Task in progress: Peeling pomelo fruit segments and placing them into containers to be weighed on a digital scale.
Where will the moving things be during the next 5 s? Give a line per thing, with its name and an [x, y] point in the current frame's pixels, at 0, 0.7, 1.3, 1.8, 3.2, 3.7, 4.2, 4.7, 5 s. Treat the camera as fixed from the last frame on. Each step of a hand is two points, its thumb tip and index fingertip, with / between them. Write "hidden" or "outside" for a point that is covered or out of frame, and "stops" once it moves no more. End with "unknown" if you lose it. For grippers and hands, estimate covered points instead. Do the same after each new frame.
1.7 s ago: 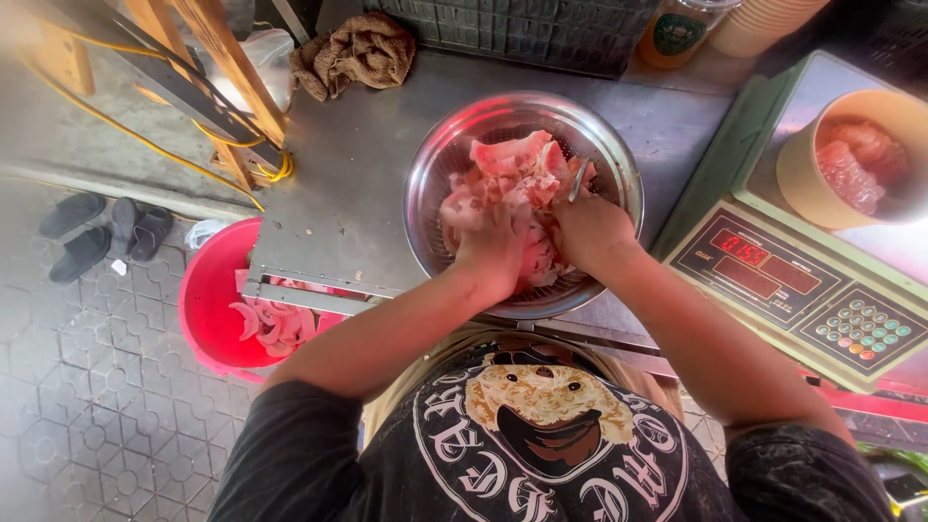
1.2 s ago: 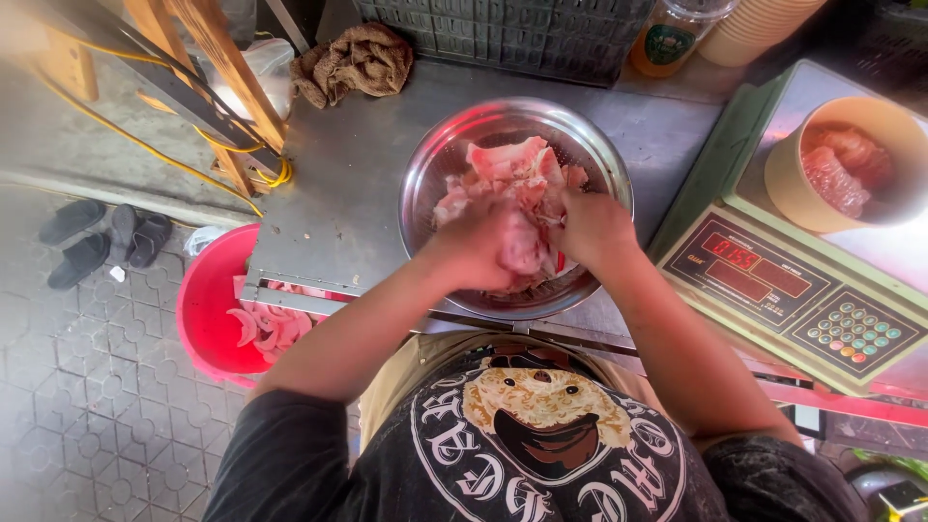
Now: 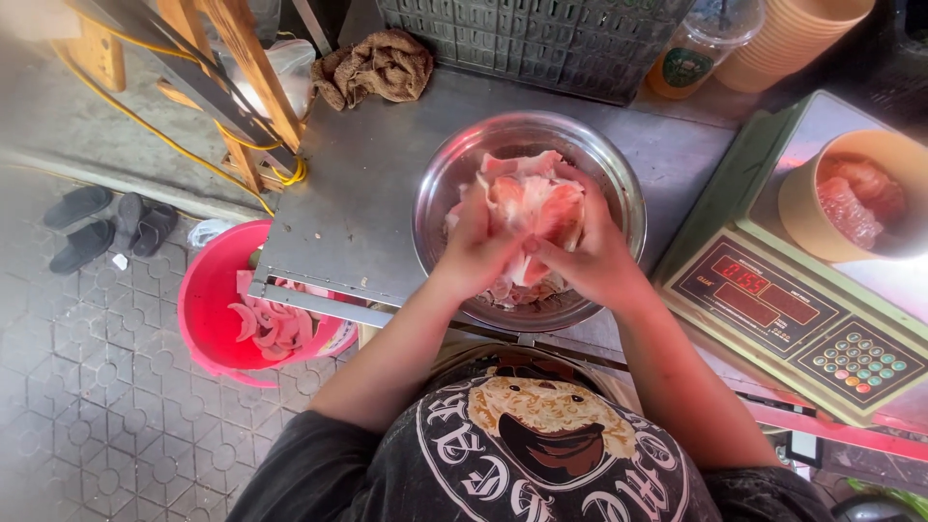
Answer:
pink pomelo segment: [531, 215] [545, 236] [550, 237] [560, 241] [569, 232] [571, 186] [575, 198] [569, 235] [564, 211]
left hand: [517, 206]/[509, 163] [531, 258]/[526, 228] [532, 250]/[533, 199] [546, 260]/[558, 204] [548, 180]/[554, 168] [577, 233]/[553, 130] [559, 222]/[540, 192] [550, 272]/[534, 217] [549, 247]/[529, 193]
right hand: [527, 244]/[561, 167] [546, 264]/[565, 197] [542, 270]/[544, 201] [562, 262]/[561, 212] [577, 222]/[574, 174] [592, 190]/[606, 154] [568, 211]/[582, 165] [577, 255]/[578, 192] [558, 229]/[572, 174]

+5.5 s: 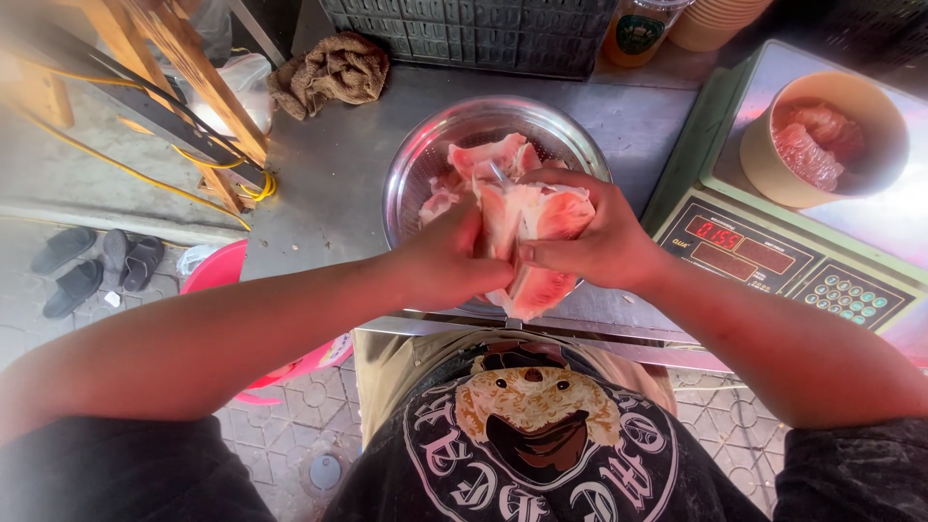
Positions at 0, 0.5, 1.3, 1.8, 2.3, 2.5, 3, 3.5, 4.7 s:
red-handled knife: [497, 174] hidden hidden hidden hidden hidden hidden hidden [530, 215]
pink pomelo segment: [522, 235] [510, 190] [523, 233] [545, 211] [530, 270] [512, 259] [500, 246] [451, 200] [451, 196]
pomelo chunk with white pith: hidden hidden hidden hidden hidden [578, 301] [527, 320] [545, 289] [518, 210]
left hand: [509, 270]/[506, 234] [513, 234]/[475, 166] [510, 287]/[520, 253] [529, 221]/[539, 138] [521, 265]/[548, 191] [517, 259]/[535, 188] [496, 234]/[508, 168] [449, 194]/[426, 148] [461, 180]/[446, 155]
right hand: [528, 255]/[519, 189] [511, 233]/[551, 160] [535, 269]/[529, 219] [533, 201]/[545, 153] [557, 246]/[557, 218] [562, 239]/[552, 197] [571, 223]/[560, 192] [599, 199]/[601, 191] [532, 233]/[535, 199]

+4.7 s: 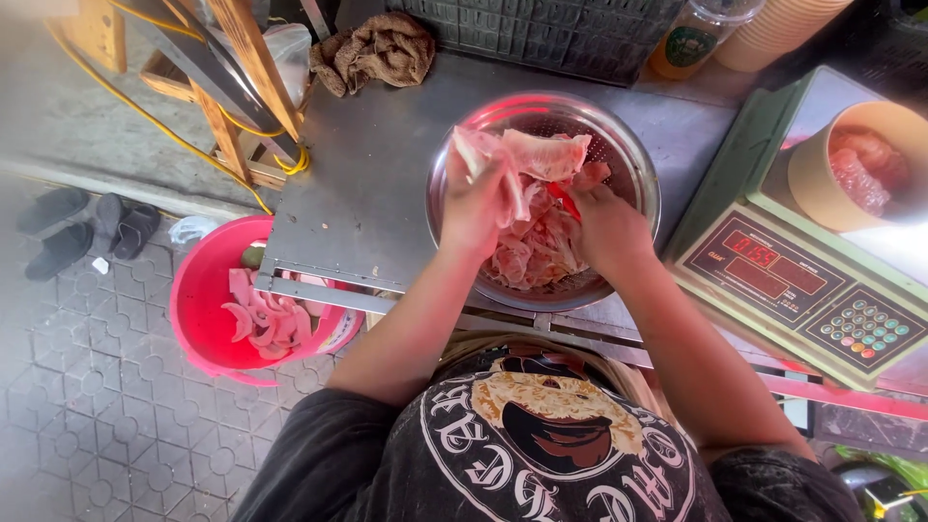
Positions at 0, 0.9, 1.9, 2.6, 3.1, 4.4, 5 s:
steel colander bowl: [542, 202] [542, 202] [548, 200] [552, 233] stops
red-handled knife: [563, 200] [575, 190] [619, 162] [602, 241] [551, 272] [558, 259] [563, 235]
pink pomelo segment: [490, 171] [508, 181] [487, 207] [483, 228] [537, 213] [525, 229] [527, 236]
pomelo chunk with white pith: [583, 181] hidden [583, 201] [583, 201] hidden hidden hidden
left hand: [504, 156]/[488, 130] [485, 150]/[493, 144] [475, 176]/[515, 172] [467, 213]/[479, 218] [521, 180]/[552, 169] [511, 189]/[538, 171] [515, 198]/[539, 179]
right hand: [562, 218]/[569, 185] [535, 226]/[558, 175] [611, 161]/[614, 152] [607, 236]/[589, 239] [571, 295]/[566, 247] [556, 278]/[555, 223] [565, 249]/[568, 194]

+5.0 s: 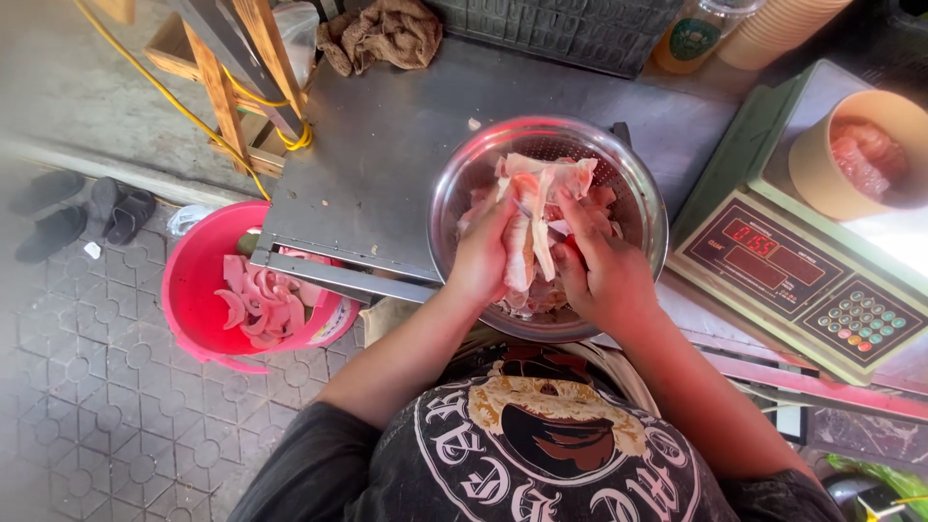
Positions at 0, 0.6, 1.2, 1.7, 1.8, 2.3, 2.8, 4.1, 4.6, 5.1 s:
red-handled knife: [558, 232] [576, 209] [591, 190] [533, 251] [532, 233] hidden hidden [572, 226] [573, 227] [587, 231]
pink pomelo segment: [522, 232] [518, 232] [525, 257] [511, 246] [521, 251] [515, 247] [518, 258] [534, 230] [533, 236] [532, 222]
left hand: [510, 193]/[534, 174] [503, 192]/[532, 184] [520, 224]/[545, 204] [503, 206]/[521, 194] [511, 216]/[527, 200] [501, 203]/[521, 184] [518, 215]/[537, 194] [521, 216]/[542, 192] [514, 214]/[538, 200] [528, 211]/[535, 195]
right hand: [560, 246]/[563, 190] [554, 221]/[563, 156] [585, 205]/[573, 178] [550, 269]/[557, 208] [548, 254]/[559, 193] [546, 231]/[553, 174] [558, 230]/[552, 190] [553, 247]/[552, 243] [553, 232]/[554, 234] [567, 229]/[568, 243]

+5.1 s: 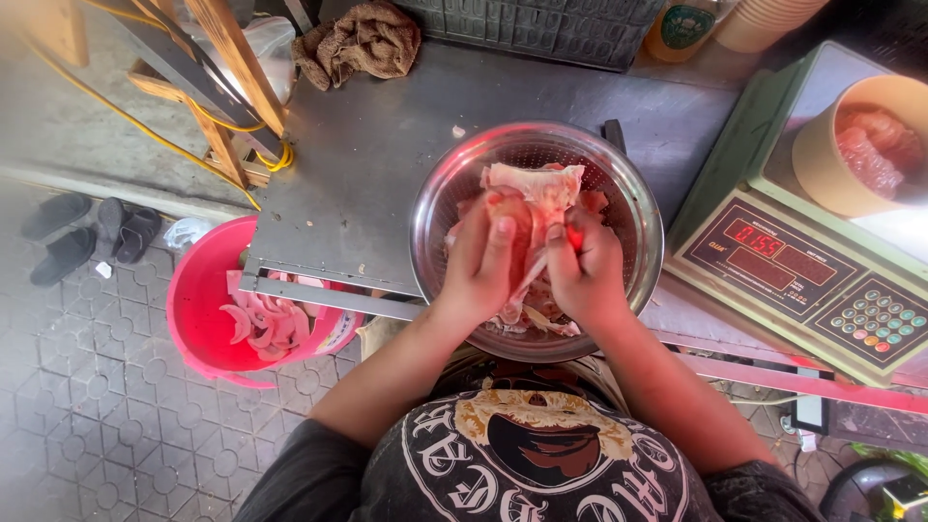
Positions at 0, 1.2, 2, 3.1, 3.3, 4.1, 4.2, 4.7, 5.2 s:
red-handled knife: [573, 235] [606, 201] [623, 246] [582, 238] [581, 232] [565, 214] [560, 222] [628, 197] [573, 194]
pink pomelo segment: [513, 229] [499, 223] [377, 133] [517, 207] [517, 209] [525, 226] [523, 215] [515, 217] [513, 208]
left hand: [507, 219]/[516, 202] [508, 213]/[515, 167] [349, 103]/[391, 105] [500, 203]/[518, 167] [509, 205]/[524, 168] [505, 206]/[542, 190] [529, 215]/[537, 195] [499, 181]/[535, 180] [489, 178]/[526, 164]
right hand: [553, 233]/[555, 248] [543, 215]/[547, 220] [582, 243]/[595, 240] [530, 250]/[546, 211] [544, 240]/[545, 220] [539, 217]/[545, 211] [539, 219]/[539, 213] [570, 211]/[562, 209] [535, 216]/[546, 205]

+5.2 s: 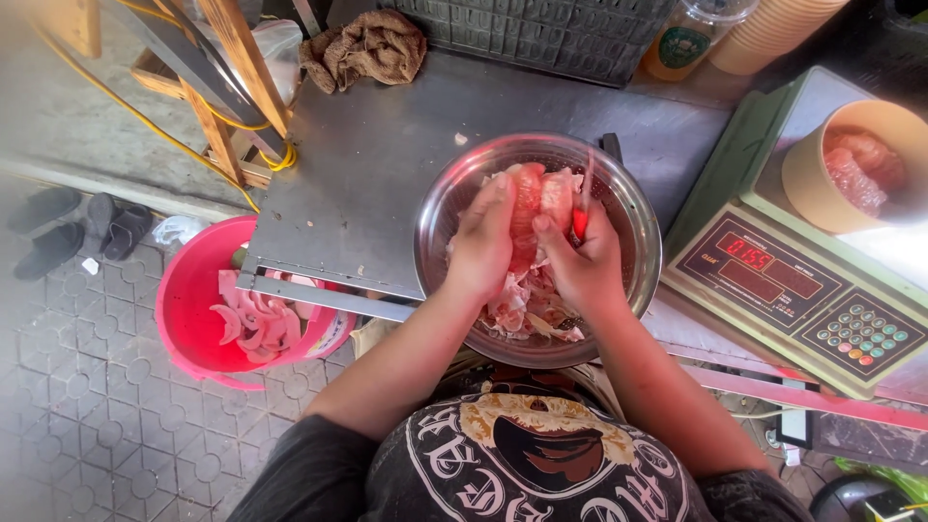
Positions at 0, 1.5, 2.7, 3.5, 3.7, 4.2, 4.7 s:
red-handled knife: [583, 203] hidden [548, 262] [554, 255] [561, 255] stops
pink pomelo segment: [525, 215] [513, 192] [881, 149] [845, 143] [867, 143] [850, 146] [867, 153]
left hand: [503, 183]/[539, 172] [475, 177]/[508, 160] [510, 211]/[531, 208] [517, 207]/[540, 208] [517, 204]/[538, 206] [528, 207]/[546, 210] [533, 210]/[549, 213]
right hand: [546, 223]/[556, 212] [559, 216]/[569, 168] [876, 129]/[880, 116] [853, 119]/[856, 114] [915, 100]/[918, 104] [874, 131]/[868, 118] outside

